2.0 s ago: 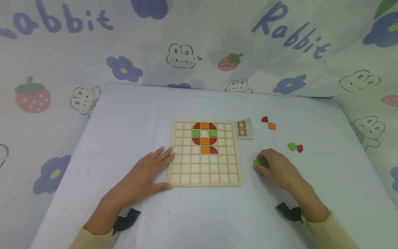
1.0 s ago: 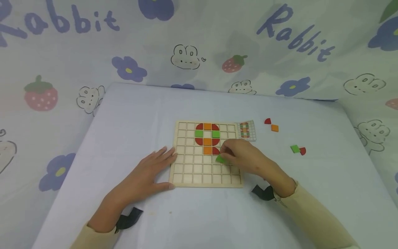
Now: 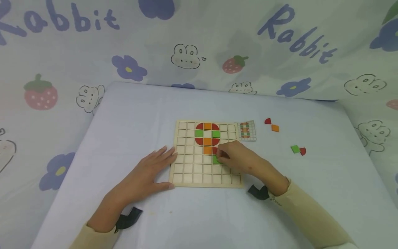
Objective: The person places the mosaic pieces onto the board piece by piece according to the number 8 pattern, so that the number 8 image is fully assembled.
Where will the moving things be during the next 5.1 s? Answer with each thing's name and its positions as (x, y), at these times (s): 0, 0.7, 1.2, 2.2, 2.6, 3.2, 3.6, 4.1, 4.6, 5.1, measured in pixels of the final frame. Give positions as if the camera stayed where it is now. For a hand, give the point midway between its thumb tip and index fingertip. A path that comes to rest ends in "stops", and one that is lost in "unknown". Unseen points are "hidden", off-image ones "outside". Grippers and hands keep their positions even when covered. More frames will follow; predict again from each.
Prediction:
red quarter-circle tile: (267, 177) (267, 177) (267, 177) (262, 177) (260, 177) (257, 179) (253, 174) (229, 171) (221, 169) (220, 173)
right hand: (212, 162) (229, 168) (269, 175) (255, 179) (256, 176) (255, 177) (250, 174) (227, 170) (219, 168) (220, 177)

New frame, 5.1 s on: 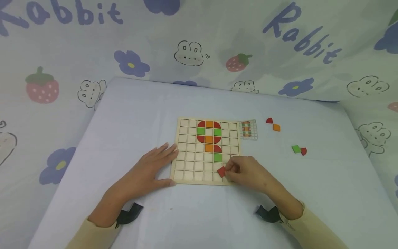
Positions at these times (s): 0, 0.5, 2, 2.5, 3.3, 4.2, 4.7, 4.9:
orange square tile: (276, 128) (276, 128) (276, 128) (276, 128) hidden hidden hidden (268, 172)
red quarter-circle tile: (270, 121) (270, 121) (270, 121) (270, 121) (268, 122) (269, 152) (267, 158) (267, 158)
right hand: (221, 175) (217, 176) (215, 173) (238, 171) (261, 126) (264, 155) (262, 170) (263, 176)

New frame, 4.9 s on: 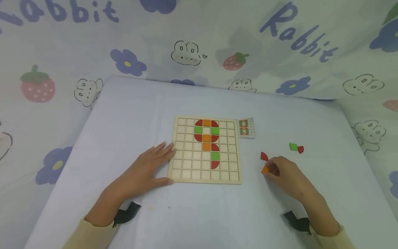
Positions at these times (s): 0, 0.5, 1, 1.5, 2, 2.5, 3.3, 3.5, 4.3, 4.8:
orange square tile: (265, 170) (256, 173) (230, 166) (211, 163) (207, 165) stops
right hand: (260, 174) (254, 173) (227, 166) (206, 161) (202, 163) (201, 163) (225, 158) (240, 153) (258, 158) (257, 157)

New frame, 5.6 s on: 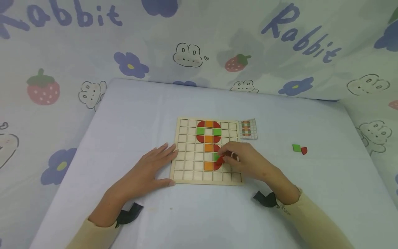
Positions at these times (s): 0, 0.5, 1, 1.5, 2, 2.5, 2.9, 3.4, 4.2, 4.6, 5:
red quarter-circle tile: (220, 161) (199, 165) stops
right hand: (215, 159) (191, 164) (187, 165) (189, 167) (191, 167) (194, 166) (208, 164) (243, 158) (298, 148) (295, 147) (294, 147)

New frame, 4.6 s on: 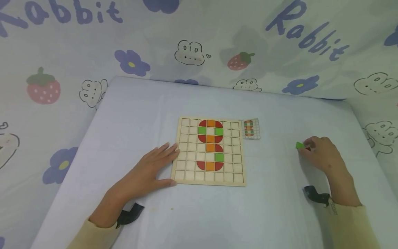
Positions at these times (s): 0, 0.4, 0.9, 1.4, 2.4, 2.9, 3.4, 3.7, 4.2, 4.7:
green square tile: (300, 146) (298, 145) (289, 146) (264, 145) (203, 154) stops
right hand: (299, 147) (297, 147) (289, 147) (263, 146) (199, 154) (196, 156) (197, 156) (210, 160) (277, 144) (305, 153)

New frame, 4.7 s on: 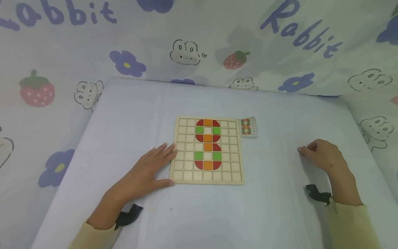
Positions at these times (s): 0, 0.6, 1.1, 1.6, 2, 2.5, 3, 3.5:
red quarter-circle tile: (304, 148) (303, 148) (282, 148) (250, 142) (221, 144) (198, 146) stops
right hand: (302, 150) (298, 151) (280, 150) (248, 145) (219, 143) (193, 146) stops

